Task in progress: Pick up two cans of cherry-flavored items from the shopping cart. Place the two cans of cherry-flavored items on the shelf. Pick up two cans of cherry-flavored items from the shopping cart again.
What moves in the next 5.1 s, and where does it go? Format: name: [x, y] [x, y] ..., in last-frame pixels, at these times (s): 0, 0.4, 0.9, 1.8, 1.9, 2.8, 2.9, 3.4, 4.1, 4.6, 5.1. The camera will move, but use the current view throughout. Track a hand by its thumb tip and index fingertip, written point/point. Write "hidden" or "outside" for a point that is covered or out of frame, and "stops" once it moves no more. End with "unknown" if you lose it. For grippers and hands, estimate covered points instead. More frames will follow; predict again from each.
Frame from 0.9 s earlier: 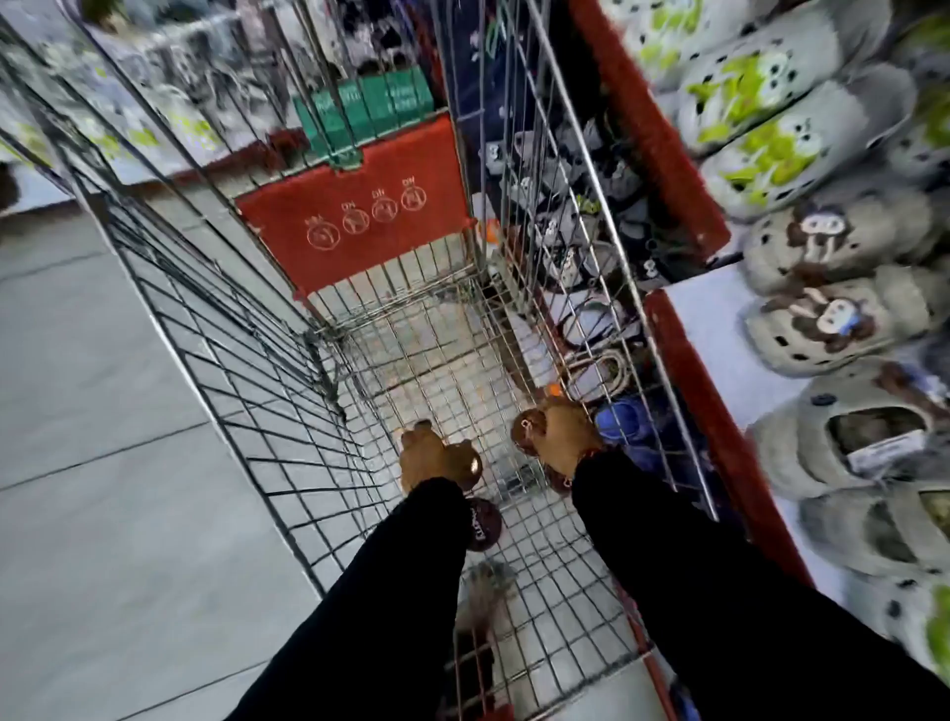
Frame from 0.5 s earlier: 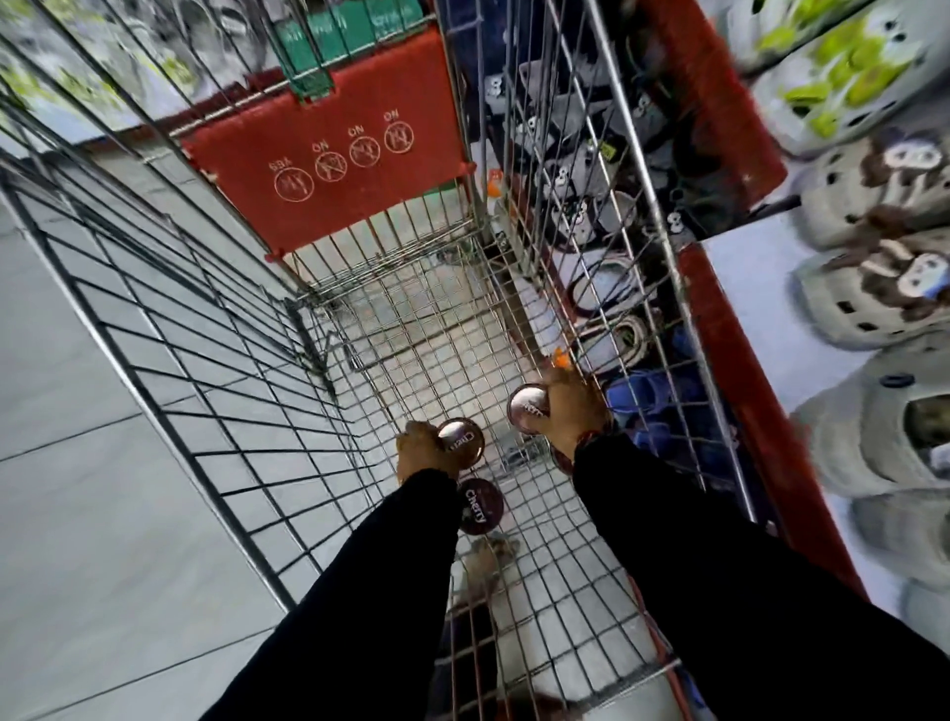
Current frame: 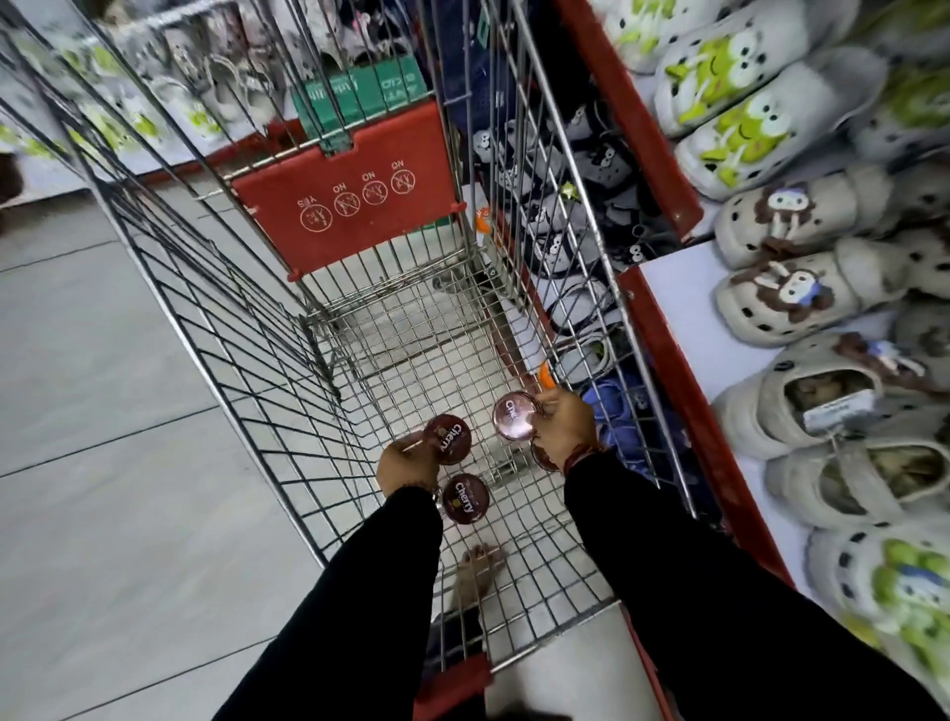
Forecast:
round maroon Cherry tin: [447, 439] [466, 444] [826, 474] hidden hidden hidden hidden hidden hidden hidden hidden
round maroon Cherry tin: [517, 415] [565, 437] hidden hidden hidden hidden hidden hidden hidden hidden hidden
left hand: [437, 438]/[427, 440] [457, 463]/[438, 453] [838, 618]/[752, 497] unknown
right hand: [527, 417]/[538, 404] [587, 449]/[599, 426] outside unknown

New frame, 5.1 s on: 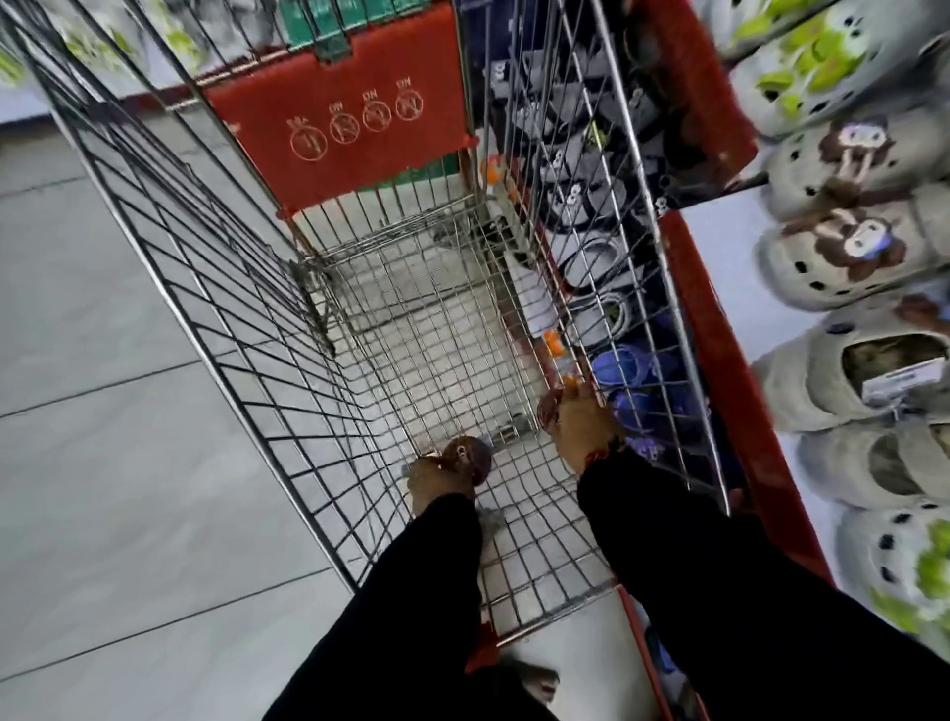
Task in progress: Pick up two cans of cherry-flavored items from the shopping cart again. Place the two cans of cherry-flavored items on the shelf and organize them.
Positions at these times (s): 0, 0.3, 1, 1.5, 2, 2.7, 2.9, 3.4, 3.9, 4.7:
round maroon Cherry tin: [468, 459] [472, 460] [468, 423] [719, 459] hidden hidden hidden hidden hidden hidden
round maroon Cherry tin: [555, 410] [549, 422] [542, 392] [859, 417] hidden hidden hidden hidden hidden hidden
left hand: [459, 464]/[439, 472] [463, 466]/[443, 467] [458, 443]/[445, 437] [674, 500]/[618, 439] unknown
right hand: [569, 409]/[577, 383] [553, 422]/[569, 387] [565, 413]/[575, 393] outside unknown

